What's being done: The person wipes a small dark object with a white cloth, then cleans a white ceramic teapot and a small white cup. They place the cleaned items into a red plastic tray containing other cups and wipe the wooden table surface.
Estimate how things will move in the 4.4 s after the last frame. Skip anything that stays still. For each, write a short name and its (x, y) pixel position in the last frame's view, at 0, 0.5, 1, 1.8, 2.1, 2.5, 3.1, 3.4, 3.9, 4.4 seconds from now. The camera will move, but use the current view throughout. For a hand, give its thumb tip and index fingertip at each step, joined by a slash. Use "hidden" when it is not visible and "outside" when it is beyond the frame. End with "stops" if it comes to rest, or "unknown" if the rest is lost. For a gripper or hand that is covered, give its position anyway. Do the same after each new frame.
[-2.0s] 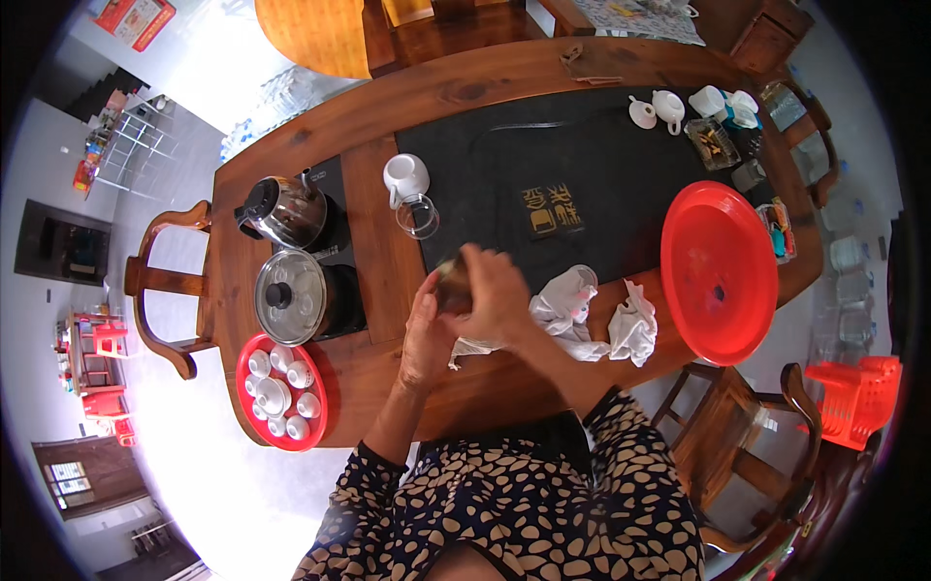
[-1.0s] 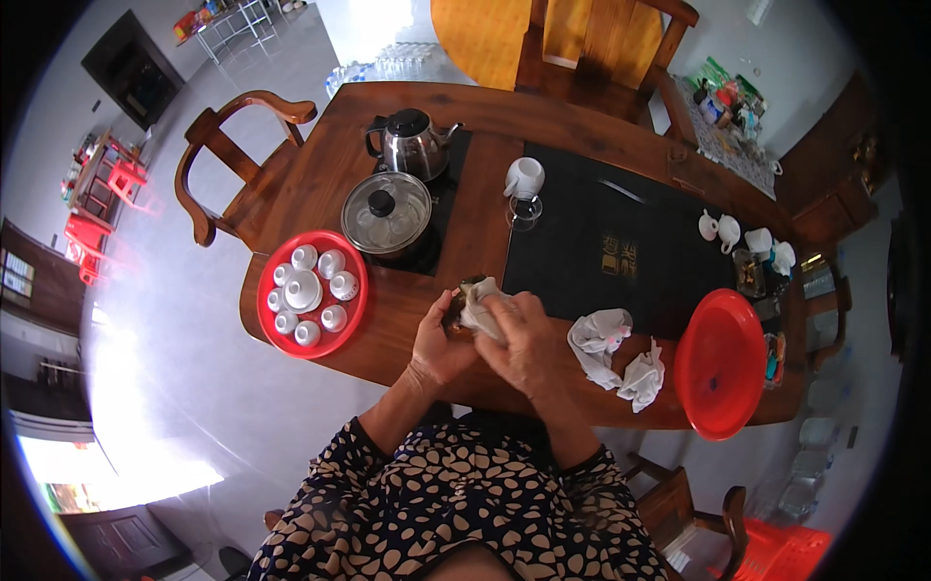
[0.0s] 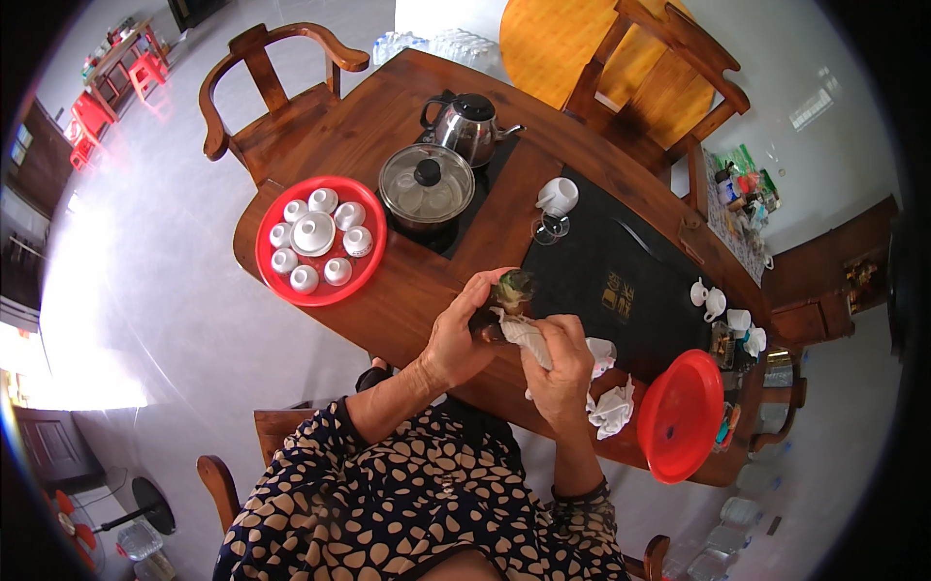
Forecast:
small brown and green figurine: (502, 302) (500, 301) (503, 305) (502, 317) (502, 316) (492, 323) (490, 340) (512, 342) (496, 318) (508, 329)
off-white wiping cloth: (527, 338) (500, 334) (515, 343) (553, 344) (536, 338) (548, 339) (525, 348) (563, 332) (528, 331) (543, 341)
left hand: (486, 285)/(514, 277) (493, 303)/(511, 283) (477, 284)/(511, 283) (492, 299)/(514, 295) (509, 328)/(517, 297) (513, 345)/(509, 305) (512, 349)/(517, 316) (520, 356)/(521, 318) (506, 325)/(502, 304) (517, 338)/(513, 307)
right hand: (530, 343)/(534, 320) (513, 341)/(506, 322) (526, 351)/(516, 329) (543, 359)/(548, 337) (532, 334)/(538, 317) (550, 343)/(555, 318) (537, 354)/(531, 336) (569, 314)/(560, 308) (522, 345)/(535, 313) (540, 325)/(528, 317)

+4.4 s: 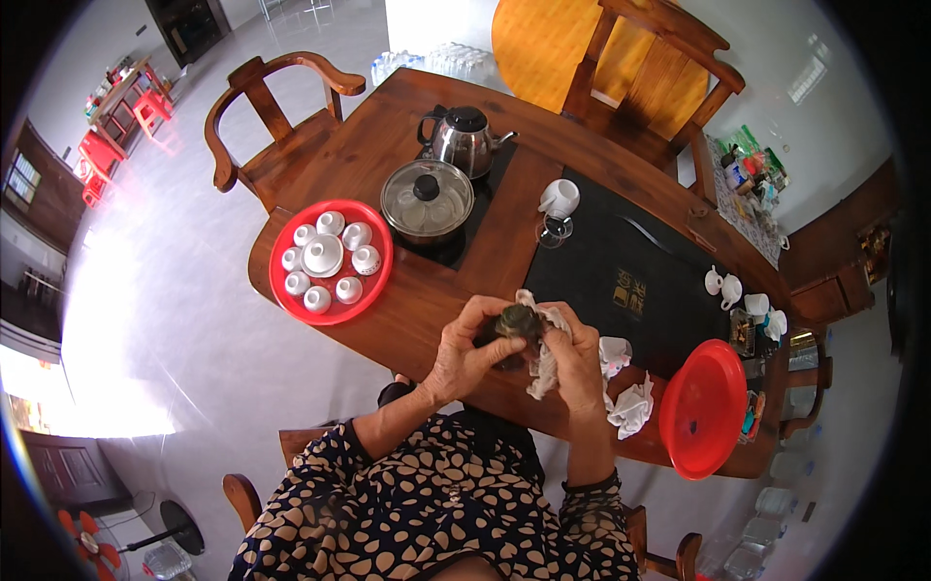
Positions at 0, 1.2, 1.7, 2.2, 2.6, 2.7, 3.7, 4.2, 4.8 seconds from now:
small brown and green figurine: (512, 333) (501, 317) (482, 305) (486, 313) (484, 300) (483, 304) (482, 338) (491, 326) (485, 309)
off-white wiping cloth: (547, 343) (529, 338) (508, 369) (515, 329) (481, 328) (480, 345) (521, 351) (544, 347) (493, 350)
left hand: (521, 342)/(515, 312) (473, 290)/(509, 299) (451, 274)/(496, 281) (460, 287)/(496, 289) (461, 289)/(501, 295) (457, 285)/(499, 292) (462, 330)/(520, 311) (472, 308)/(509, 299) (467, 295)/(498, 302)
right hand: (544, 327)/(532, 320) (523, 345)/(532, 311) (511, 380)/(509, 350) (513, 347)/(525, 315) (483, 352)/(487, 316) (484, 365)/(482, 336) (519, 351)/(514, 332) (531, 347)/(534, 331) (494, 363)/(495, 341)

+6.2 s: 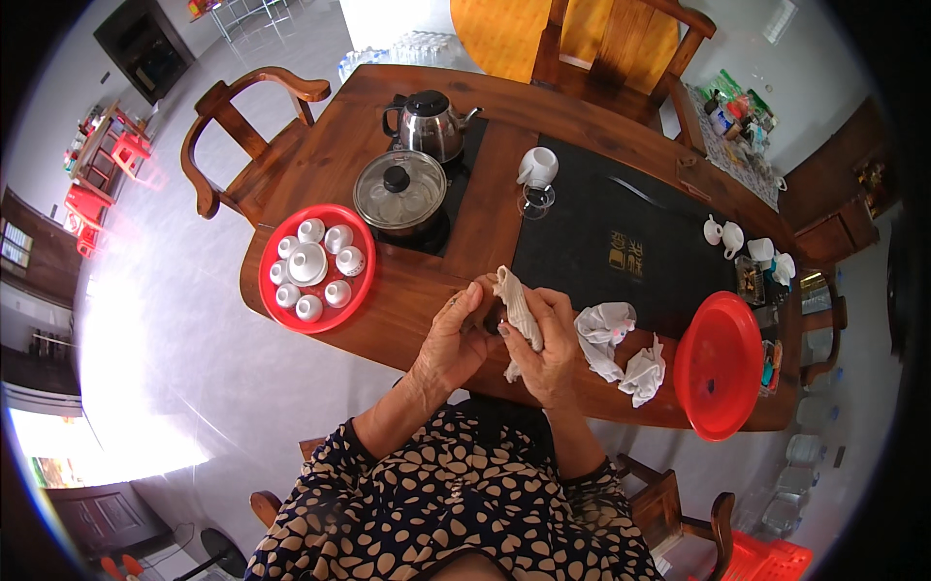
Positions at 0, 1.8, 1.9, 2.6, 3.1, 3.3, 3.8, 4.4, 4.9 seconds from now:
small brown and green figurine: (486, 305) (467, 302) (467, 302) (475, 302) (483, 310) (475, 308) (474, 314) (463, 333) (441, 338)
off-white wiping cloth: (516, 315) (498, 302) (498, 303) (501, 322) (524, 322) (519, 329) (518, 337) (510, 343) (486, 359)
left hand: (469, 284)/(495, 281) (465, 300)/(473, 295) (463, 301)/(474, 294) (461, 307)/(468, 301) (461, 303)/(479, 297) (454, 302)/(473, 295) (456, 299)/(483, 290) (442, 317)/(475, 312) (422, 325)/(451, 323)
right hand: (502, 325)/(521, 290) (493, 323)/(487, 296) (493, 326)/(487, 299) (493, 335)/(487, 310) (523, 324)/(523, 299) (521, 325)/(520, 306) (522, 316)/(517, 311) (498, 324)/(502, 318) (472, 337)/(477, 326)

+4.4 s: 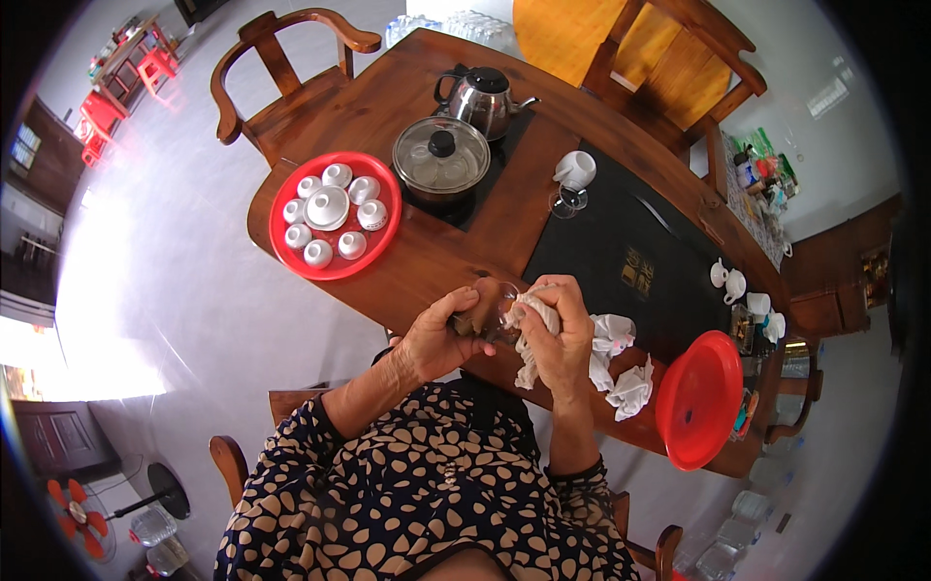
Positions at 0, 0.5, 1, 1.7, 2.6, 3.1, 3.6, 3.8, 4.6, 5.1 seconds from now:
small brown and green figurine: (484, 309) (467, 309) (475, 320) (477, 295) (478, 315) (473, 316) (500, 322) (510, 333) (495, 313) (489, 314)
off-white wiping cloth: (534, 328) (513, 338) (527, 336) (530, 316) (519, 313) (560, 286) (535, 305) (544, 310) (547, 325) (522, 325)
left hand: (468, 289)/(500, 291) (451, 291)/(478, 296) (470, 321)/(479, 302) (472, 297)/(495, 276) (487, 318)/(500, 299) (485, 320)/(504, 302) (504, 336)/(515, 300) (508, 352)/(520, 311) (497, 338)/(503, 299) (486, 335)/(496, 297)
right hand: (525, 307)/(532, 302) (502, 314)/(512, 303) (508, 313)/(509, 294) (520, 299)/(526, 271) (496, 296)/(498, 272) (575, 273)/(589, 234) (545, 295)/(553, 276) (540, 304)/(546, 278) (527, 321)/(532, 295) (516, 326)/(508, 301)

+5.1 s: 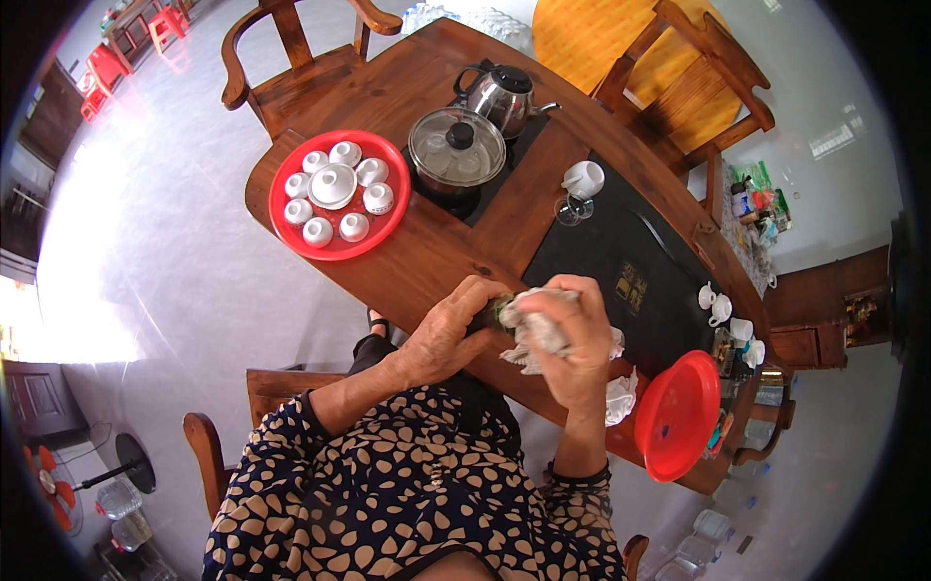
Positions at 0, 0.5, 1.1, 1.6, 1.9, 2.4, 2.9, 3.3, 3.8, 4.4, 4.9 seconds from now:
small brown and green figurine: (498, 312) (491, 313) (481, 300) (484, 295) (482, 292) (480, 282) (481, 287) (481, 289) (476, 286) (480, 278) (474, 315)
off-white wiping cloth: (535, 327) (529, 324) (519, 304) (512, 295) (508, 302) (505, 294) (515, 299) (501, 322) (515, 316) (470, 333) (496, 286)
left hand: (491, 334)/(507, 297) (483, 331)/(501, 297) (495, 319)/(493, 283) (510, 344)/(498, 270) (509, 339)/(483, 270) (506, 320)/(469, 259) (503, 322)/(467, 260) (501, 328)/(468, 261) (493, 326)/(474, 260) (461, 263)/(488, 272) (487, 329)/(501, 269)
right hand: (527, 328)/(526, 302) (526, 324)/(524, 299) (509, 314)/(504, 292) (506, 307)/(495, 280) (499, 308)/(491, 286) (503, 305)/(497, 277) (514, 307)/(503, 281) (495, 331)/(481, 304) (512, 322)/(515, 291) (476, 347)/(471, 325) (490, 299)/(506, 275)

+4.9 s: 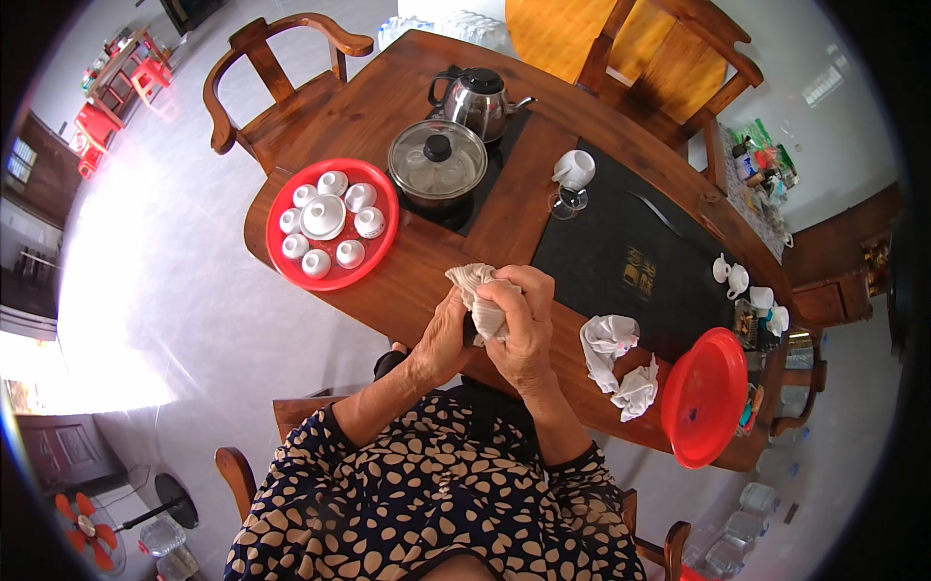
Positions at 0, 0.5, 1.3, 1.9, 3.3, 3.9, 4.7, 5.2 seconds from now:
small brown and green figurine: (470, 327) (481, 305) (461, 289) (461, 276) (623, 277) (644, 267) stops
off-white wiping cloth: (482, 298) (506, 354) (479, 347) (493, 328) (494, 335) (494, 335) (489, 327) (531, 304)
left hand: (486, 338)/(489, 278) (482, 323)/(491, 287) (437, 266)/(473, 259) (432, 249)/(468, 253) (574, 294)/(576, 276) (551, 309)/(555, 301) (460, 296)/(456, 282) (478, 293)/(482, 293)
right hand: (481, 310)/(488, 286) (506, 351)/(509, 332) (473, 358)/(481, 330) (489, 334)/(497, 308) (597, 302)/(632, 268) (626, 288)/(656, 256) (512, 336)/(519, 316) (566, 303)/(558, 303)

